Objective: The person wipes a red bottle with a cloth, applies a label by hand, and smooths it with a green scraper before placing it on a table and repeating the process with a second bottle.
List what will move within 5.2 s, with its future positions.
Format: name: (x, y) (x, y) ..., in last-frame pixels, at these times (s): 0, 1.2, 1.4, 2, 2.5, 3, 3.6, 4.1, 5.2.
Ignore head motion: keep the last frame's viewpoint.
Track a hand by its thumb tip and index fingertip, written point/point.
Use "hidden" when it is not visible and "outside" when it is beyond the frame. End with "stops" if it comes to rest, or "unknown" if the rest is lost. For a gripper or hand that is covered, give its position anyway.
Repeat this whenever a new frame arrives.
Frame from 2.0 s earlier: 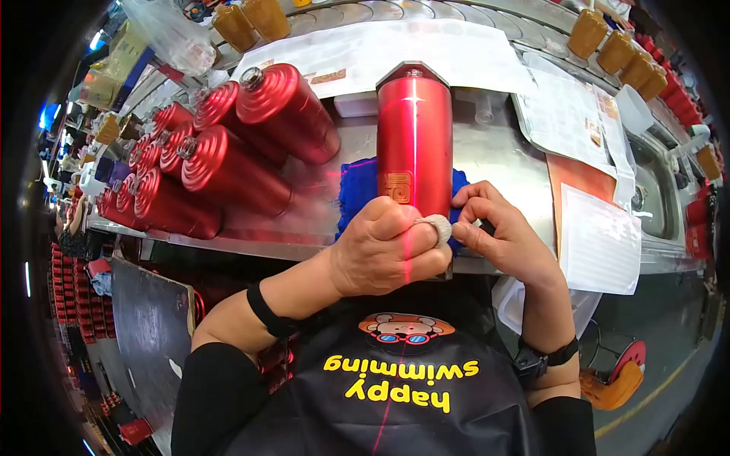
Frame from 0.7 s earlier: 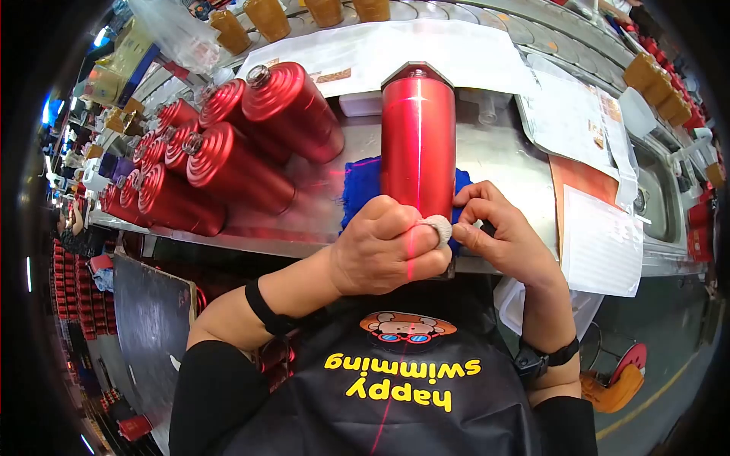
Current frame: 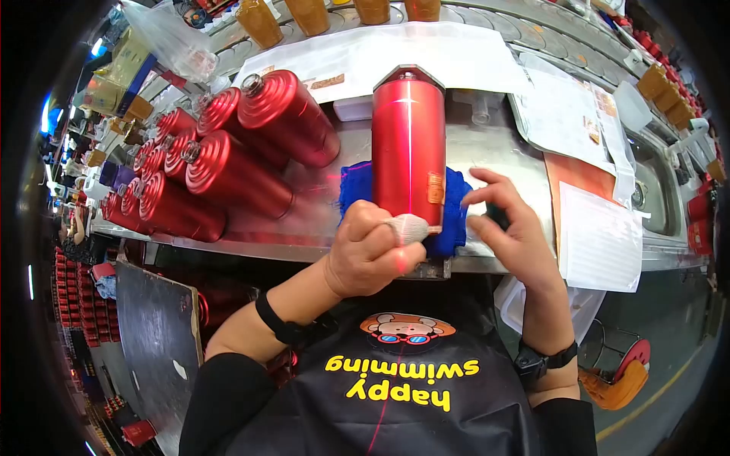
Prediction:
red bottle: (408, 150) (409, 151) (408, 152) (407, 150) (400, 149) (387, 157) (395, 154) (400, 153) (407, 152)
green scraper: (496, 215) (466, 263) (464, 261) (465, 260) hidden hidden (464, 235) (470, 236) (456, 267)
left hand: (410, 254)/(414, 252) (411, 232)/(393, 196) (414, 237)/(397, 195) (412, 239)/(423, 217) (406, 246)/(422, 215) (380, 229)/(371, 179) (390, 224)/(375, 174) (417, 239)/(387, 168) (413, 227)/(378, 159)
right hand: (473, 219)/(471, 202) (456, 233)/(460, 233) (454, 233)/(458, 232) (454, 236)/(455, 232) (431, 253)/(440, 230) (411, 244)/(420, 240) (432, 232)/(442, 229) (441, 231)/(448, 229) (445, 236)/(452, 233)

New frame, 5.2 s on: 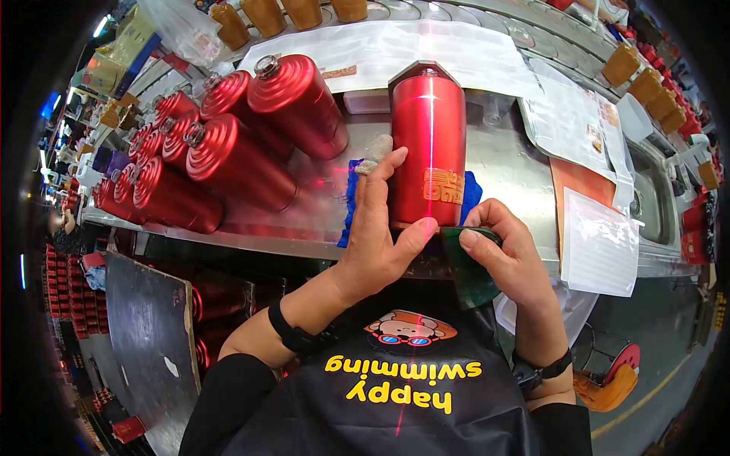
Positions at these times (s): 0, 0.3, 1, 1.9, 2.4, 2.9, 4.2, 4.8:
green scraper: (471, 267) (471, 267) (481, 264) (440, 245) (443, 248) (448, 248) (447, 249) (578, 222)
left hand: (429, 225)/(397, 153) (432, 223)/(400, 152) (402, 241)/(399, 217) (394, 241)/(402, 213) (410, 234)/(402, 178) (430, 233)/(430, 168) (425, 228)/(384, 153) (433, 229)/(399, 151)
right hand: (463, 235)/(468, 233) (460, 236)/(466, 234) (475, 235)/(479, 233) (458, 256)/(449, 244) (458, 264)/(450, 255) (464, 263)/(453, 251) (469, 266)/(460, 253) (573, 221)/(575, 190)

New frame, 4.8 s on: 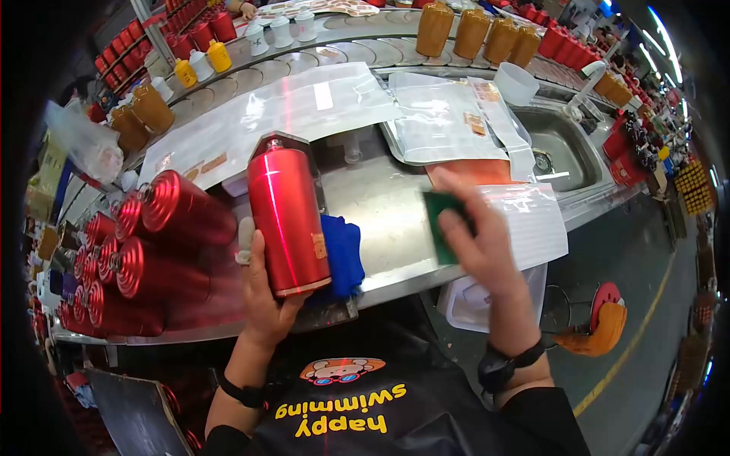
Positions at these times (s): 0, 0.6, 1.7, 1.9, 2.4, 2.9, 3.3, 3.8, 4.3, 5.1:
green scraper: (445, 226) hidden hidden hidden hidden hidden hidden hidden hidden (309, 168)
small gold character label: hidden hidden hidden hidden hidden (404, 102) (392, 103) (281, 203) stops
left hand: (311, 284)/(256, 232) (321, 291)/(258, 232) (261, 264)/(278, 238) (301, 308)/(266, 250) (310, 294)/(248, 240) (312, 287)/(252, 229) (317, 289)/(249, 226) (308, 296)/(248, 226) (280, 205)/(242, 173) (270, 182)/(251, 162)
right hand: (440, 227)/(430, 197) (497, 137)/(480, 134) (508, 111)/(512, 112) (507, 106)/(512, 104) (416, 106)/(421, 103) (408, 103)/(414, 101) (391, 98)/(398, 93) (279, 193)/(285, 180) (275, 186)/(280, 175) (285, 184)/(295, 146)

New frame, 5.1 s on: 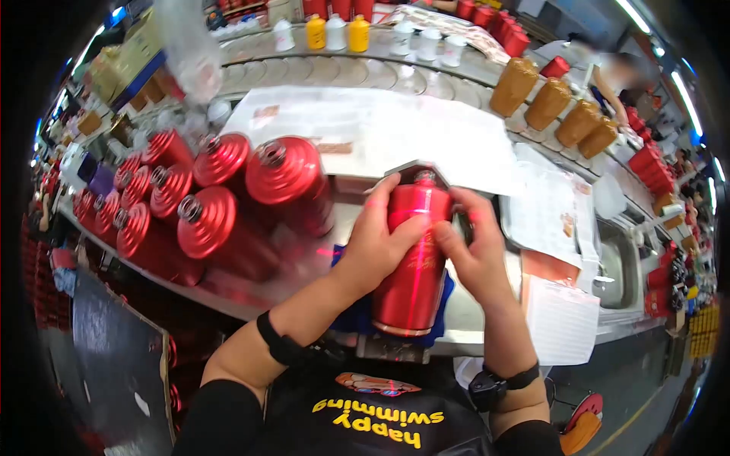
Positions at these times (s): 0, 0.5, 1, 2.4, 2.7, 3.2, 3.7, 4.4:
green scraper: (462, 225) (463, 242) (463, 240) (461, 239) (461, 227) (461, 229) (449, 309) (439, 311)
left hand: (421, 218)/(393, 178) (430, 250)/(390, 182) (409, 217)/(394, 181) (422, 224)/(392, 176) (417, 214)/(395, 175) (428, 235)/(389, 176) unknown
right hand: (435, 228)/(454, 193) (433, 244)/(459, 196) (441, 242)/(457, 203) (440, 235)/(456, 203) (436, 220)/(452, 197) (439, 223)/(451, 198) (459, 282)/(457, 275) (446, 286)/(446, 284)

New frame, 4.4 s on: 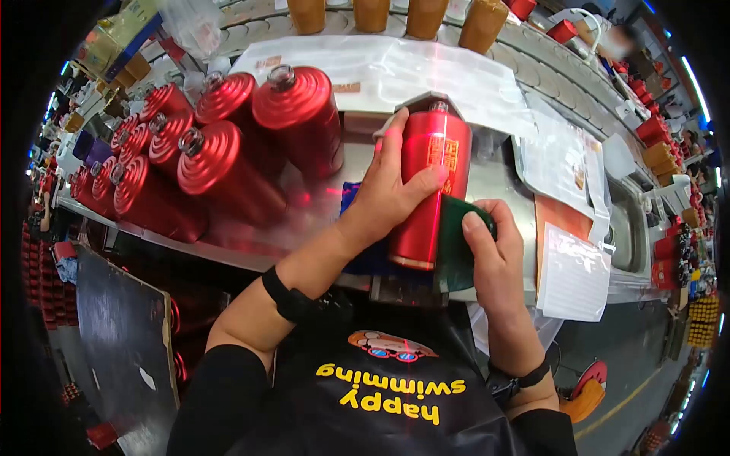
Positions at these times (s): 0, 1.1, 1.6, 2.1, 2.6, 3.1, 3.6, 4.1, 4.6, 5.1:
red bottle: (428, 188) (430, 187) (430, 187) (431, 186) (432, 187) (430, 186) (434, 183) (428, 188) (441, 204) (131, 406)
green scraper: (460, 243) (480, 234) (483, 228) (497, 204) (462, 172) (465, 193) (516, 168) (432, 179) (538, 196) (437, 242)
small gold character label: (441, 161) (442, 164) (442, 164) (442, 167) (440, 159) (443, 162) (451, 155) (458, 171) (462, 184) hidden
left hand: (444, 173)/(399, 117) (446, 177)/(397, 115) (446, 164)/(400, 109) (443, 159)/(406, 112) (438, 213)/(394, 135) (426, 281)/(394, 177) (444, 230)/(456, 166) (402, 105)/(430, 114) (463, 125)/(462, 133) (75, 398)/(67, 375)
right hand: (468, 215)/(466, 215) (487, 210)/(485, 209) (492, 203)/(490, 192) (502, 187)/(510, 179) (461, 169)/(461, 151) (456, 199)/(460, 180) (510, 151)/(514, 144) (437, 186)/(434, 161) (539, 193)/(547, 179) (434, 252)/(455, 180)

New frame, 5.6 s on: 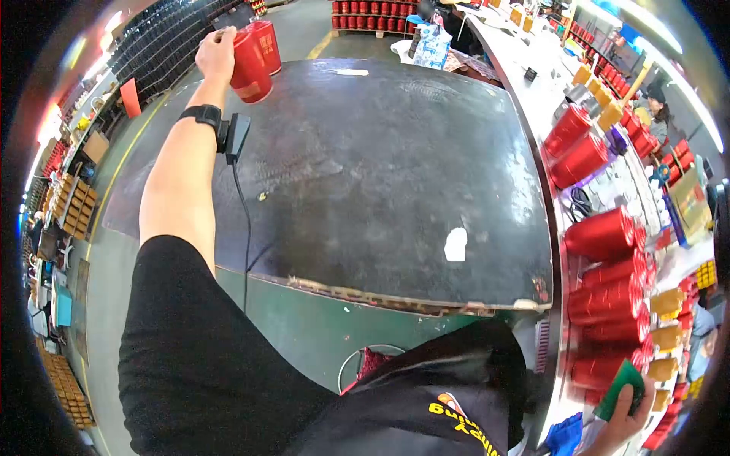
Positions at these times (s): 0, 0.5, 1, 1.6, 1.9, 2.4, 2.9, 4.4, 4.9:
red bottle: (248, 66) (239, 66) (239, 69) (584, 402) (584, 402) (584, 402) hidden hidden hidden
red bottle: (613, 367) (613, 367) (613, 367) (616, 394) outside (576, 455) outside outside outside
green scraper: (622, 390) (641, 377) (627, 423) outside outside outside hidden outside hidden
left hand: (234, 27)/(228, 30) (231, 42)/(229, 39) (246, 10)/(225, 21) unknown
right hand: (629, 387)/(639, 376) (653, 370)/(655, 365) (657, 376)/(661, 374) (636, 406)/(636, 411) outside outside/(600, 455) outside outside outside

